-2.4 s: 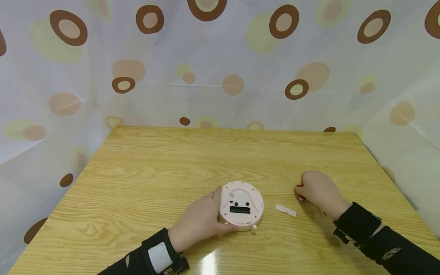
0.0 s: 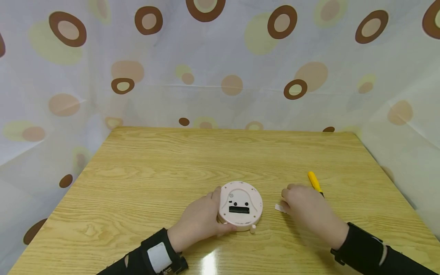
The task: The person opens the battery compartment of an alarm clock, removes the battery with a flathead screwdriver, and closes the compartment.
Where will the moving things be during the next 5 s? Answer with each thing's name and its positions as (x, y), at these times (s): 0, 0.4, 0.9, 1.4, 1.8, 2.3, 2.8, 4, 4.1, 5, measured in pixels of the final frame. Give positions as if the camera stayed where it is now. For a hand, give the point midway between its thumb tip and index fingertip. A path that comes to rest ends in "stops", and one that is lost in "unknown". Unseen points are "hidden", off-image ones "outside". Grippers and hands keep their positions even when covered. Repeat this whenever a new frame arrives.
small pink battery cover: (281, 209) (278, 207) (277, 207) (277, 207) (278, 208) (279, 207) (279, 206) hidden hidden (234, 209)
right hand: (286, 203) (283, 207) (283, 208) (286, 209) (289, 212) (288, 211) (289, 210) (259, 193) (257, 194) (247, 210)

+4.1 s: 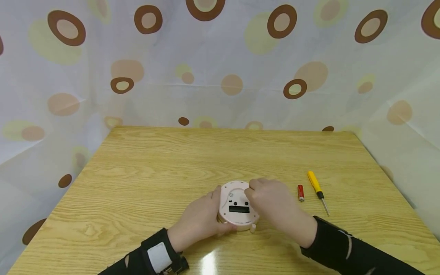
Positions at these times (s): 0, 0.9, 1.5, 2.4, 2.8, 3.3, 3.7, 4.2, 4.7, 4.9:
right hand: (257, 194) (247, 209) (245, 211) (245, 211) (246, 210) (248, 211) (243, 213) (245, 213) (243, 209) (246, 209)

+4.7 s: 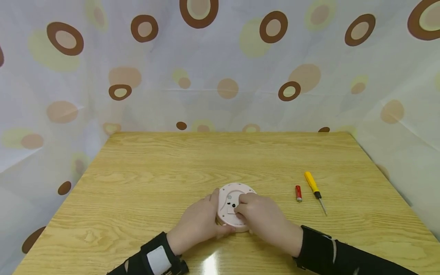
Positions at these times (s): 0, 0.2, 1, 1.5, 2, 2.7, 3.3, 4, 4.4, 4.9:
right hand: (242, 210) (244, 210) (247, 210) (244, 210) (247, 211) (246, 215) (254, 217) (257, 211) stops

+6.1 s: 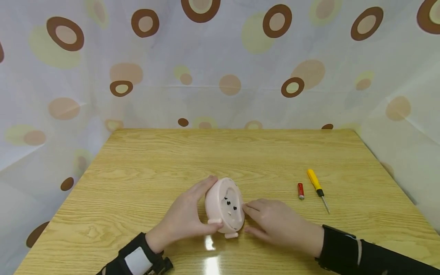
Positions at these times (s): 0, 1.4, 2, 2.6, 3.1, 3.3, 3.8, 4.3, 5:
round pink alarm clock: (225, 206) (231, 210) (235, 211) (234, 213) (234, 214) (235, 214) (236, 214) (232, 206) (234, 205)
left hand: (225, 198) (238, 201) (244, 202) (243, 201) (236, 213) (237, 213) (235, 211) (231, 205) (232, 202)
right hand: (248, 215) (254, 198) (254, 200) (254, 199) (254, 201) (254, 202) (258, 202) (260, 202) (264, 209)

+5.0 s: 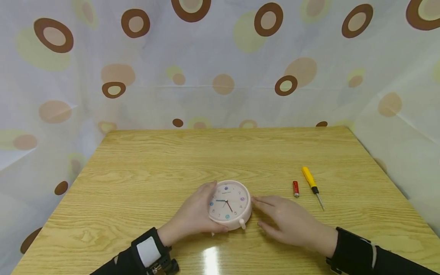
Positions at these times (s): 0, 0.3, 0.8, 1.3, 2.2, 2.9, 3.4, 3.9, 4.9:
round pink alarm clock: (229, 205) (231, 205) (233, 205) (233, 205) (230, 205) (231, 203) (234, 196) (237, 188) (237, 183)
left hand: (227, 201) (229, 201) (231, 202) (231, 203) (222, 214) (224, 211) (228, 205) (230, 195) (231, 189)
right hand: (259, 208) (260, 209) (260, 210) (260, 210) (244, 213) (244, 212) (247, 204) (250, 196) (250, 191)

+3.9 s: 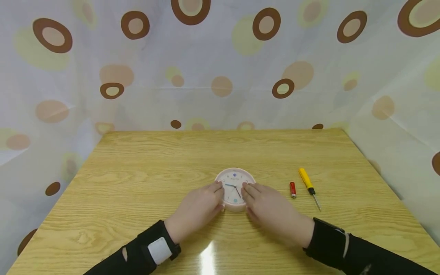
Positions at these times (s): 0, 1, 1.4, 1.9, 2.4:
left hand: (228, 196) (229, 190) (229, 191) (230, 188) (204, 166)
right hand: (248, 196) (248, 192) (248, 193) (251, 187) (273, 166)

